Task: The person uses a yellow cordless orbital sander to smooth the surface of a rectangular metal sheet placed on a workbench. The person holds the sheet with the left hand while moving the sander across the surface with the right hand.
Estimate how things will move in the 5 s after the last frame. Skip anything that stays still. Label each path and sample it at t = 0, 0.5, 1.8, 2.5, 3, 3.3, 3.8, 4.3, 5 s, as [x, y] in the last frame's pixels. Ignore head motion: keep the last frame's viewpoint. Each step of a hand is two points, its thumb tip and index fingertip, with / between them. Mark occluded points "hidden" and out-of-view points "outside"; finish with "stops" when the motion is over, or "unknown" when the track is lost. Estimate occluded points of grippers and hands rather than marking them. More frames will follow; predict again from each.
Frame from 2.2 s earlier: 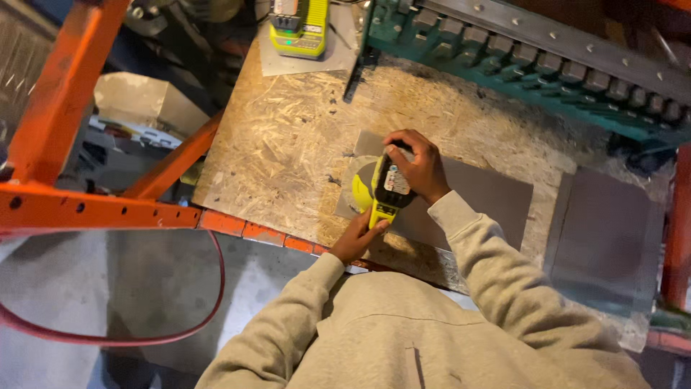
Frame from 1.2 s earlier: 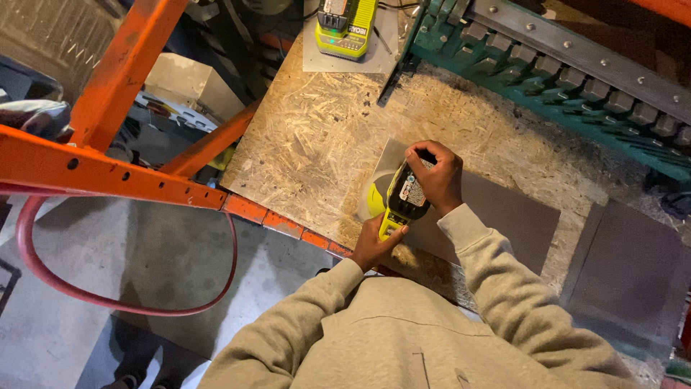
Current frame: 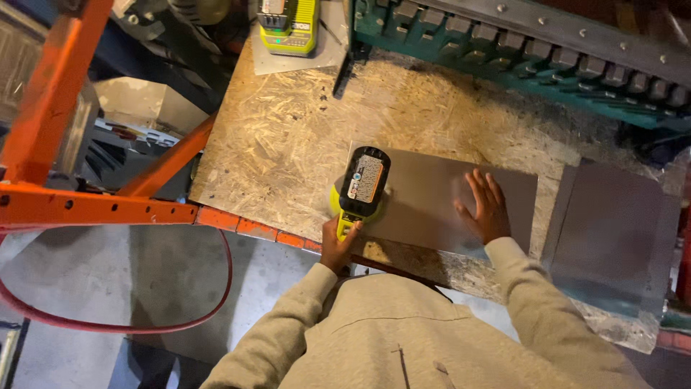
yellow cordless orbital sander: [360, 191] [372, 193] [393, 172] [420, 163] [445, 202] [424, 205] [410, 213] [439, 187] [482, 173]
rectangular metal sheet: [441, 202] [443, 204] [457, 207] [450, 203] [445, 202] [447, 205] [452, 205] [450, 205] [443, 209]
left hand: [360, 223]/[354, 229] [368, 222]/[363, 232] [389, 195]/[390, 210] [415, 186]/[415, 202] [437, 225]/[426, 236] [413, 229]/[412, 243] [397, 237]/[400, 250] [428, 209]/[428, 228] [472, 195]/[463, 213]
right hand: [455, 202]/[466, 173] [452, 222]/[471, 187] [468, 212]/[489, 188] [480, 213]/[487, 189] [490, 213]/[497, 196] [491, 219]/[500, 195] [506, 222]/[507, 201] [512, 222]/[521, 202] [505, 242]/[525, 207]

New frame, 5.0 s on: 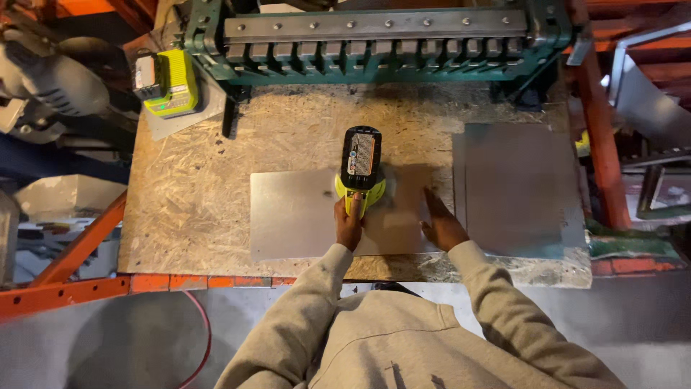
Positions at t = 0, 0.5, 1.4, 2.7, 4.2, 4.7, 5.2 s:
yellow cordless orbital sander: [360, 170] [397, 178] [379, 214] [362, 213] [361, 209] [341, 177] [332, 156]
rectangular metal sheet: [343, 212] [340, 217] [322, 224] [316, 213] [301, 201] stops
left hand: [355, 192]/[357, 210] [401, 206]/[397, 219] [295, 235]/[290, 210] [284, 225]/[274, 202] [278, 221]/[260, 193] stops
right hand: [420, 224]/[423, 187] [443, 204]/[455, 188] [376, 249]/[396, 233] [353, 239]/[371, 231] [353, 238]/[370, 225] [337, 201]/[353, 193] [327, 179]/[340, 171]

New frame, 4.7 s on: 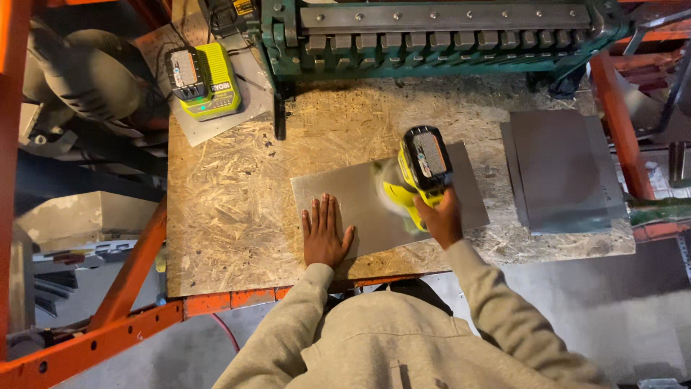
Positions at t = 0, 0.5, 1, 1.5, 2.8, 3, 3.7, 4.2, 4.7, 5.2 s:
yellow cordless orbital sander: [418, 173] [409, 152] [430, 190] [446, 188] [468, 158] [475, 174] [479, 153] [483, 188] [482, 191] [468, 170]
right hand: [418, 196]/[430, 188] [405, 175]/[417, 166] [423, 214]/[435, 204] [441, 210]/[452, 203] [465, 183]/[480, 174] [474, 203]/[487, 190] [480, 179]/[491, 165] [480, 214]/[493, 203] [477, 214]/[491, 209] [460, 192]/[474, 181]

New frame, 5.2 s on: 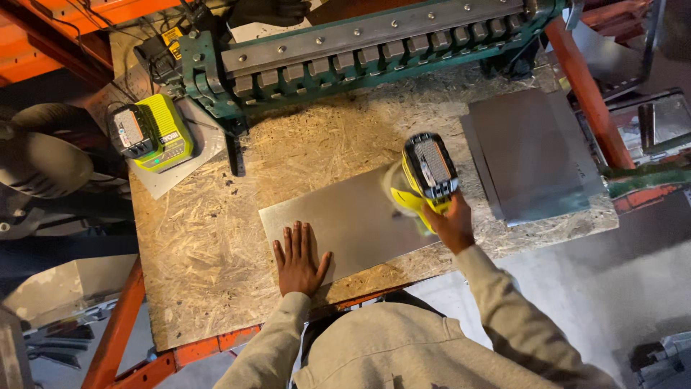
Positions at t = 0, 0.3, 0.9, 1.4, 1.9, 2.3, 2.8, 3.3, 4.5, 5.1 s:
yellow cordless orbital sander: [423, 179] [442, 213] [424, 186] [427, 226] [409, 202] [387, 206] [390, 236] [374, 209] [318, 207] [287, 209]
left hand: [331, 253]/[306, 224] [331, 253]/[308, 223] [337, 255]/[312, 223] [333, 254]/[312, 222] [335, 253]/[313, 220] [329, 250]/[314, 221] [327, 252]/[315, 221] [313, 246]/[313, 216] [274, 215]/[280, 196] [245, 235]/[240, 217]
right hand: [418, 203]/[432, 189] [441, 244]/[453, 229] [418, 213]/[433, 200] [426, 260]/[439, 243] [408, 231]/[421, 215] [389, 238]/[402, 225] [393, 270]/[409, 260] [373, 239]/[388, 232] [326, 238]/[347, 233] [292, 240]/[314, 233]

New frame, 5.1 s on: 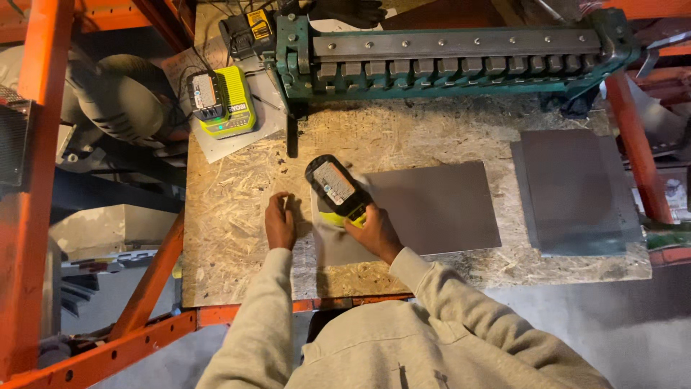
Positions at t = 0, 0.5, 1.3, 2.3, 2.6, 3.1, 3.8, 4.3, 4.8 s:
yellow cordless orbital sander: [338, 192] [339, 193] [311, 190] [321, 225] [305, 241] [299, 249] [284, 271] [324, 217] [335, 242]
rectangular metal sheet: [404, 213] [395, 213] [362, 231] [362, 231] [362, 231] [340, 240] [336, 246] [344, 241] [346, 239]
left hand: [287, 211]/[287, 193] [279, 221]/[282, 207] [278, 256]/[283, 245] [252, 240]/[257, 231] [256, 236]/[263, 225] [261, 225]/[272, 211] [267, 232]/[276, 214] [267, 228]/[277, 209] [268, 224]/[277, 206]
right hand: [338, 222]/[359, 220] [350, 223]/[360, 207] [316, 218]/[335, 209] [334, 253]/[343, 238] [330, 267]/[319, 227] [327, 269]/[306, 227] [307, 294]/[286, 254] [351, 238]/[351, 223] [353, 268]/[348, 231]

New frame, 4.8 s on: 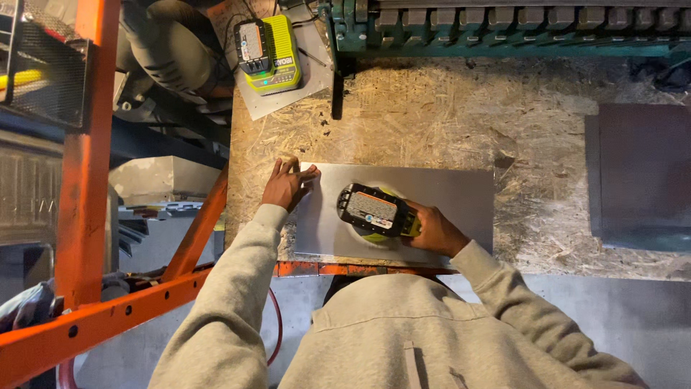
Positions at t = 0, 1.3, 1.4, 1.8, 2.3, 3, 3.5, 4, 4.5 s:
yellow cordless orbital sander: [377, 214] [412, 181] [410, 182] [429, 209] [467, 191] [485, 174] [483, 184] [481, 176] [481, 186]
rectangular metal sheet: [395, 214] [398, 211] [401, 210] [410, 210] [417, 211] [424, 211] [426, 204] [435, 190] [440, 179]
left hand: [306, 190]/[316, 172] [329, 199]/[321, 165] [333, 200]/[319, 165] [348, 207]/[329, 170] [377, 240]/[389, 212] [396, 249]/[407, 212] [407, 247]/[415, 236] [413, 234]/[419, 222] [393, 205]/[398, 184]
right hand: [393, 243]/[390, 204] [412, 210]/[433, 193] [405, 214]/[433, 196] [438, 240]/[448, 215] [474, 226]/[488, 208] [484, 203]/[499, 191] [487, 212]/[501, 197] [485, 203]/[498, 188] [478, 216]/[495, 200]

